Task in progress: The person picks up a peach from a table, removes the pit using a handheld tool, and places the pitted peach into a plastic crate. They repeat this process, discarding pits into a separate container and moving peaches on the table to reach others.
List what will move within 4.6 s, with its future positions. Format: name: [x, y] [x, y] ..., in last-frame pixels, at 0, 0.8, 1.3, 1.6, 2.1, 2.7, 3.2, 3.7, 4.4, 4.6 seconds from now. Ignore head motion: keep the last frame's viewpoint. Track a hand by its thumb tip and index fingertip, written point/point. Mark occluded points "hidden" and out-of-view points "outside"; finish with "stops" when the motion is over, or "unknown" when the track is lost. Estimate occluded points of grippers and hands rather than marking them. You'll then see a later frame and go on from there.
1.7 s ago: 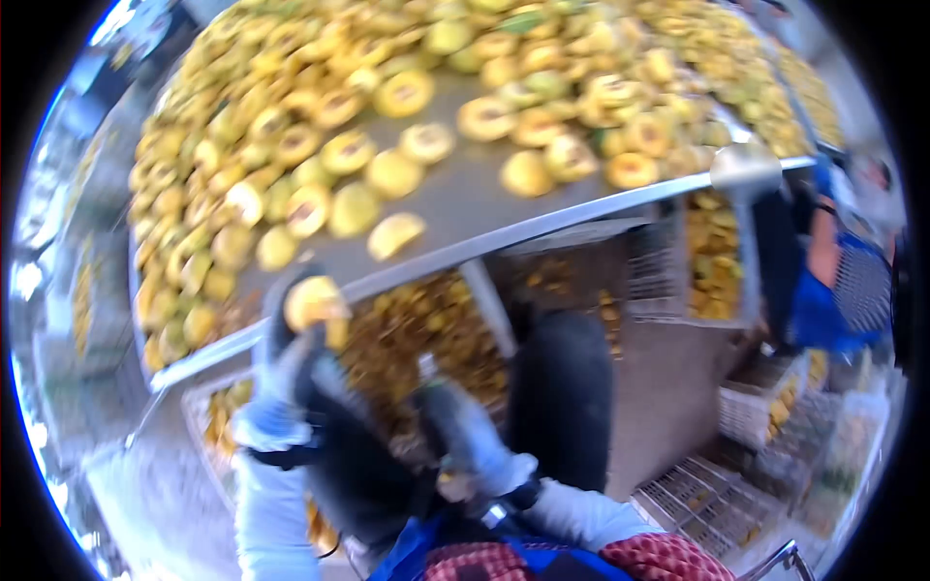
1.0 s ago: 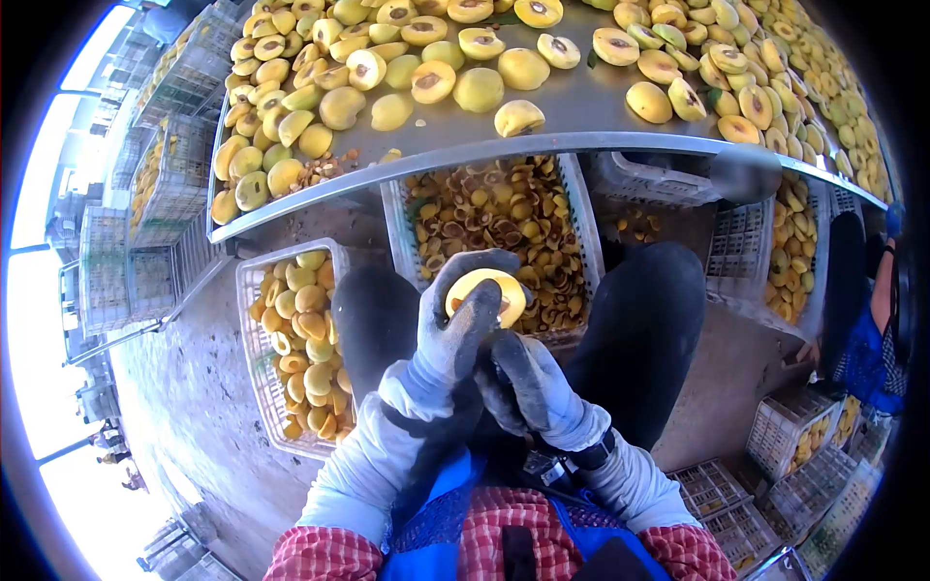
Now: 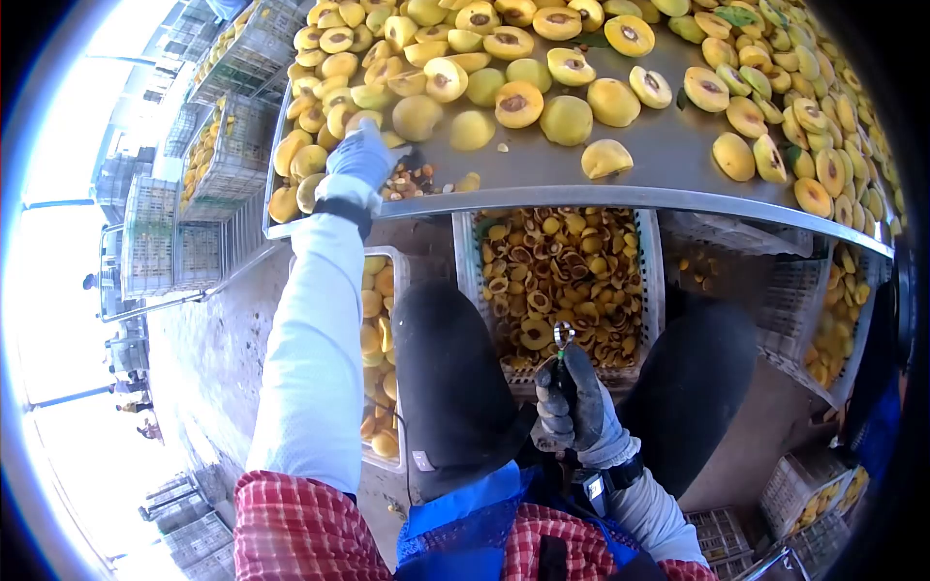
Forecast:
pitting tool with metal loop and green collar: [561, 353] [539, 353] [539, 401] [554, 422] [538, 368] [591, 322] [569, 378] [562, 400] [573, 386] [501, 387]
yellow peach half: [363, 126] [527, 334] [536, 396] [531, 395] hidden hidden hidden hidden hidden hidden
yellow-green peach half: [471, 131] [471, 131] [471, 131] [471, 131] [471, 131] [569, 278] [545, 356] [564, 388] [361, 376] hidden
left hand: [406, 146]/[373, 130] [481, 314]/[530, 284] [534, 361]/[554, 342] [509, 343]/[552, 351] [440, 197]/[414, 166] [552, 292]/[571, 237] [549, 347]/[557, 322] [567, 378]/[582, 361] [372, 369]/[356, 350] [455, 396]/[485, 352]
right hand: [577, 348]/[544, 383] [534, 373]/[530, 352] [528, 422]/[520, 410] [572, 401]/[545, 455] [555, 358]/[529, 400] [584, 332]/[567, 345] [556, 397]/[556, 364] [558, 417]/[543, 418] [554, 402]/[544, 396] [491, 401]/[476, 401]

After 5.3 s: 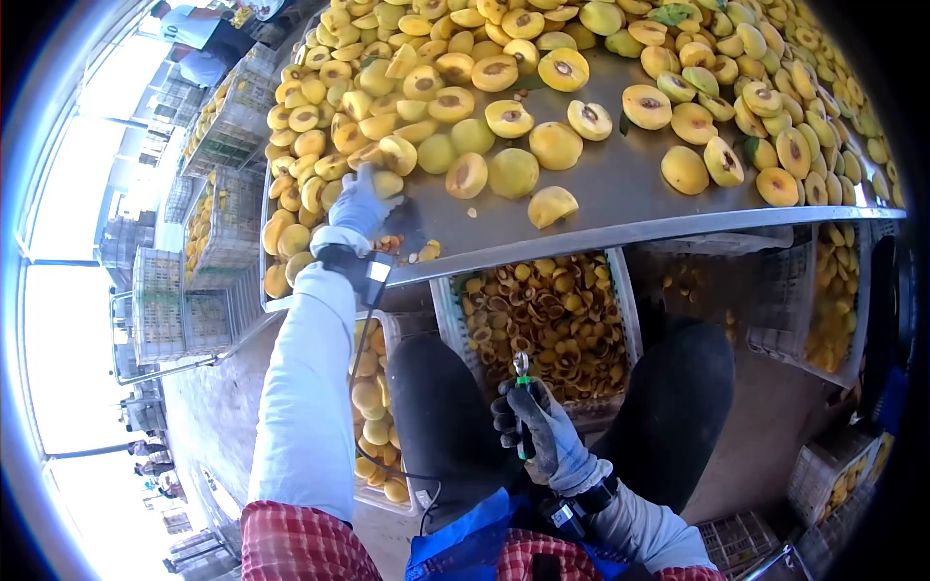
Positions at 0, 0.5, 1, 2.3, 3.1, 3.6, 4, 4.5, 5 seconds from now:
pitting tool with metal loop and green collar: [523, 379] [539, 393] [554, 401] [542, 449] [537, 455] [512, 479] [515, 449] [531, 393] [589, 339]
large yellow peach half: [382, 183] [516, 368] [505, 429] [512, 417] [518, 426] [514, 442] [330, 440] hidden hidden
left hand: [401, 201]/[372, 166] [493, 374]/[509, 326] [477, 385]/[508, 380] [492, 434]/[494, 405] [526, 425]/[523, 389] [502, 437]/[522, 418] [336, 440]/[314, 435] [329, 332]/[324, 315] [500, 54]/[468, 28]
right hand: [520, 385]/[509, 388] [532, 407]/[536, 397] [530, 425]/[530, 401] [533, 465]/[536, 444] [543, 454]/[523, 487] [531, 465]/[520, 509] [533, 438]/[512, 477] [546, 389]/[524, 429] [584, 343]/[563, 364]

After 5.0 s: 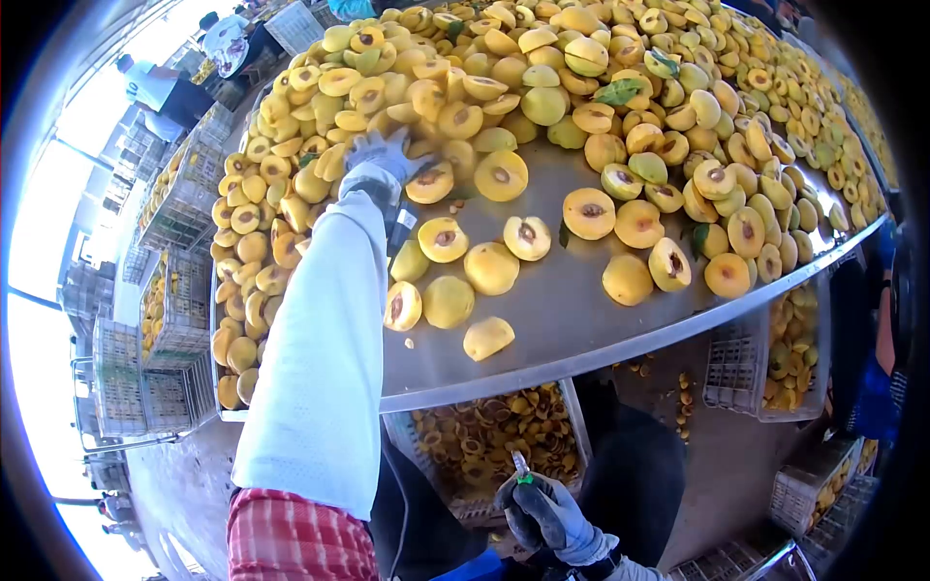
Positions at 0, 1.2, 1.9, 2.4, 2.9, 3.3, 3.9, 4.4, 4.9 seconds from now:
pitting tool with metal loop and green collar: [525, 478] [528, 498] [480, 567] [475, 569] [488, 560] [476, 535] [525, 480] [496, 521] [475, 568]
yellow peach half: hidden [395, 327] [454, 558] [463, 556] [366, 540] hidden hidden hidden hidden
orange-yellow peach half: hidden [370, 367] [370, 367] [370, 367] [370, 367] [370, 367] [465, 481] [454, 517] [442, 553]
left hand: [435, 161]/[404, 127] [410, 335]/[390, 300] [437, 561]/[452, 529] [453, 554]/[461, 534] [338, 539]/[359, 524] [312, 481]/[295, 465] [470, 499]/[460, 438] [451, 527]/[437, 497] [435, 566]/[424, 537]
right hand: [519, 484]/[502, 500] [523, 506]/[507, 514] [478, 580]/[483, 568] outside/[472, 569] [507, 546]/outside [491, 529]/[467, 559] [499, 504]/[502, 475] [478, 535]/[488, 515] outside/[475, 571]

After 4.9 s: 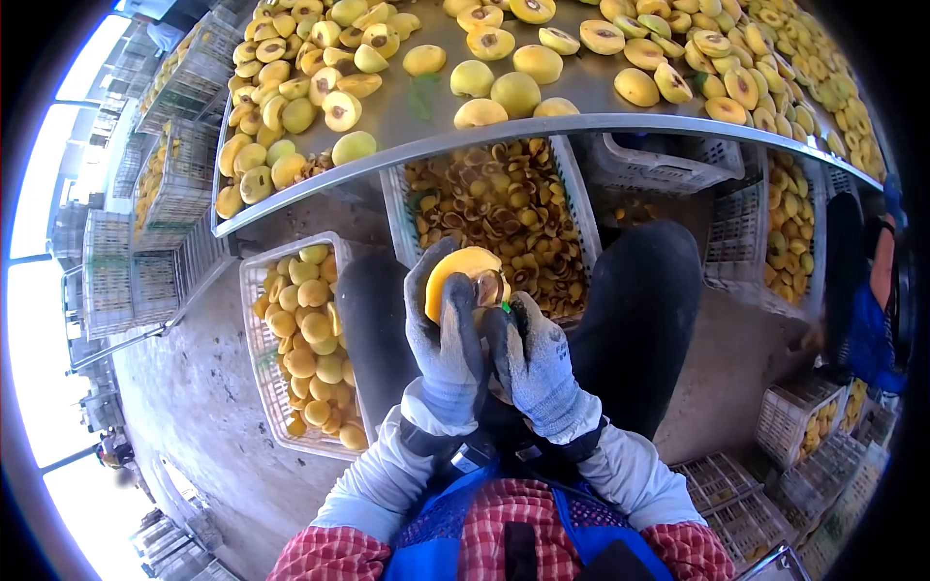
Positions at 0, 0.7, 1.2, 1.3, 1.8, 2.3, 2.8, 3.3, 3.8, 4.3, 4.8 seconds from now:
pitting tool with metal loop and green collar: [504, 306] [490, 338] [460, 351] [452, 364] [445, 365] [486, 316] [495, 282] [499, 242] [491, 288] [489, 307] [489, 349]
orange-yellow peach half: [464, 285] [476, 298] [448, 311] [435, 322] [443, 324] [284, 379] hidden hidden hidden hidden hidden
greenish peach half: [355, 148] [355, 148] [355, 148] [355, 148] [355, 148] [355, 148] [358, 142] [457, 211] [462, 265] [471, 281] [487, 298]
left hand: [459, 280]/[446, 249] [467, 290]/[477, 276] [434, 304]/[446, 290] [432, 316]/[434, 292] [419, 316]/[435, 310] [293, 369]/[280, 366] [374, 149]/[333, 139] [444, 207]/[454, 172] [460, 249]/[468, 228] [472, 268]/[473, 248] [497, 300]/[489, 271]
right hand: [496, 327]/[503, 315] [505, 321]/[495, 373] [471, 334]/[458, 383] [463, 345]/[452, 397] [464, 350]/[445, 398] [503, 309]/[477, 344] [503, 278]/[482, 314] [492, 246]/[481, 268] [480, 301]/[483, 296] [487, 315]/[469, 335] [508, 322]/[494, 366]

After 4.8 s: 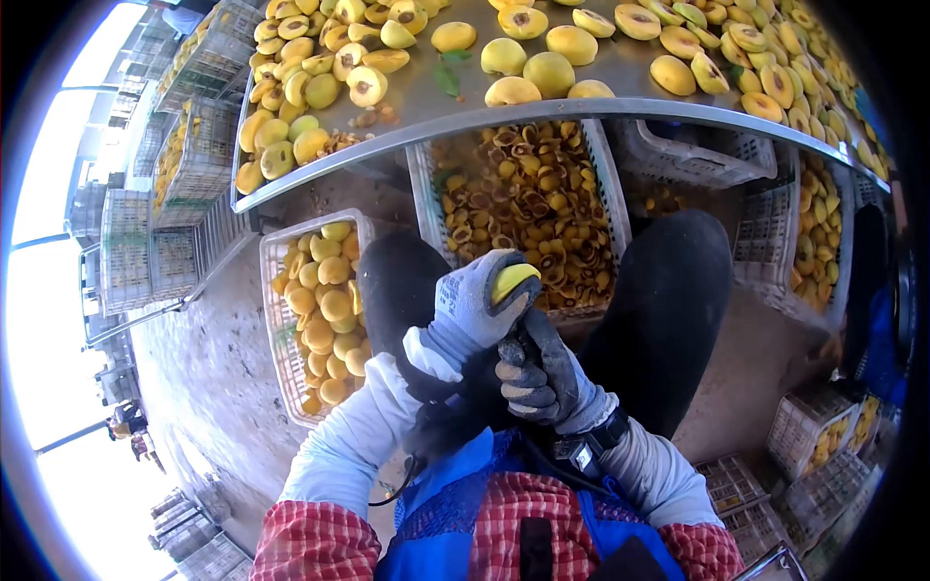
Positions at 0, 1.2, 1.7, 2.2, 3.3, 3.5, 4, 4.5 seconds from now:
pitting tool with metal loop and green collar: [514, 337] [528, 260] [541, 236] [555, 282] [586, 238] [616, 216] [574, 273] [546, 312]
pale yellow peach half: [366, 86] [380, 77] [526, 206] [557, 245] hidden hidden hidden hidden
orange-yellow peach half: [513, 92] [513, 92] [513, 92] [513, 92] [520, 94] [559, 178] [548, 241] [442, 263]
left hand: [525, 286]/[518, 255] [397, 76]/[376, 68] [493, 180]/[522, 184] [553, 219]/[567, 216] [541, 92]/[548, 59] [591, 128]/[588, 127] [557, 210]/[563, 194] [467, 275]/[422, 238]
right hand: [535, 310]/[518, 355] [540, 254]/[514, 297] [534, 252]/[535, 247] [571, 299]/[531, 326] [598, 236]/[567, 276] [606, 215]/[591, 227] [565, 288]/[552, 283] [564, 292]/[542, 345]

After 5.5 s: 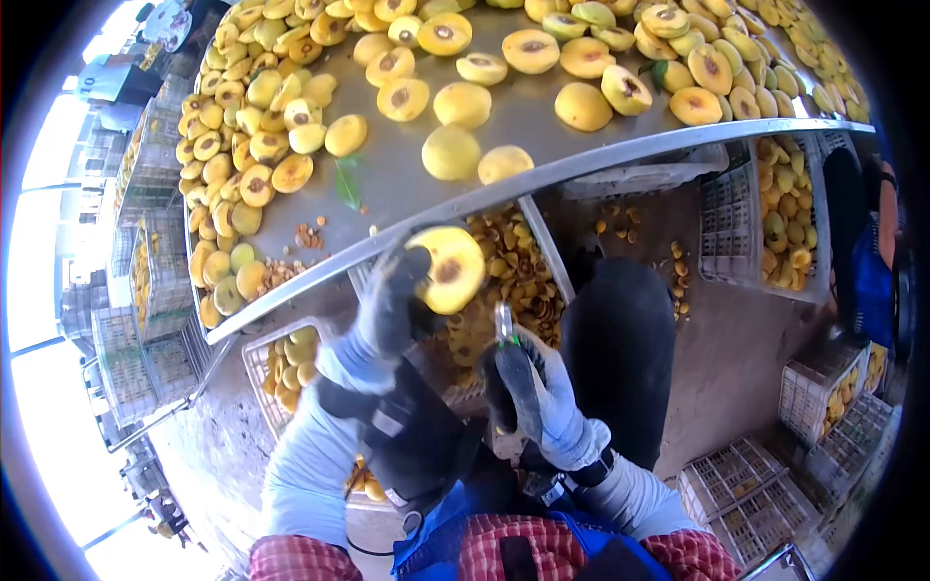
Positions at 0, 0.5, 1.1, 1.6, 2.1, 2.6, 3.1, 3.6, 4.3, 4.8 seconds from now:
pitting tool with metal loop and green collar: [509, 340] [502, 360] [541, 410] [470, 448] [484, 443] [494, 431] [495, 431] [472, 464] [454, 430] [419, 417]
yellow-green peach half: [446, 269] [444, 379] [429, 391] [446, 416] [456, 418] [462, 418] [467, 423] [471, 417] [308, 435] hidden
left hand: [422, 248]/[446, 240] [449, 370]/[459, 358] [409, 394]/[422, 374] [425, 426]/[422, 395] [444, 430]/[428, 399] [453, 428]/[441, 398] [463, 430]/[462, 396] [483, 435]/[481, 401] [321, 436]/[295, 443] [274, 391]/[262, 385]
right hand: [499, 351]/[488, 369] [478, 386]/[477, 362] [505, 426]/[511, 418] [470, 467]/[472, 442] [476, 457]/[473, 431] [483, 448]/[476, 425] [479, 463]/[476, 439] [488, 441]/[469, 490] [467, 415]/[455, 456] [419, 409]/[426, 437]

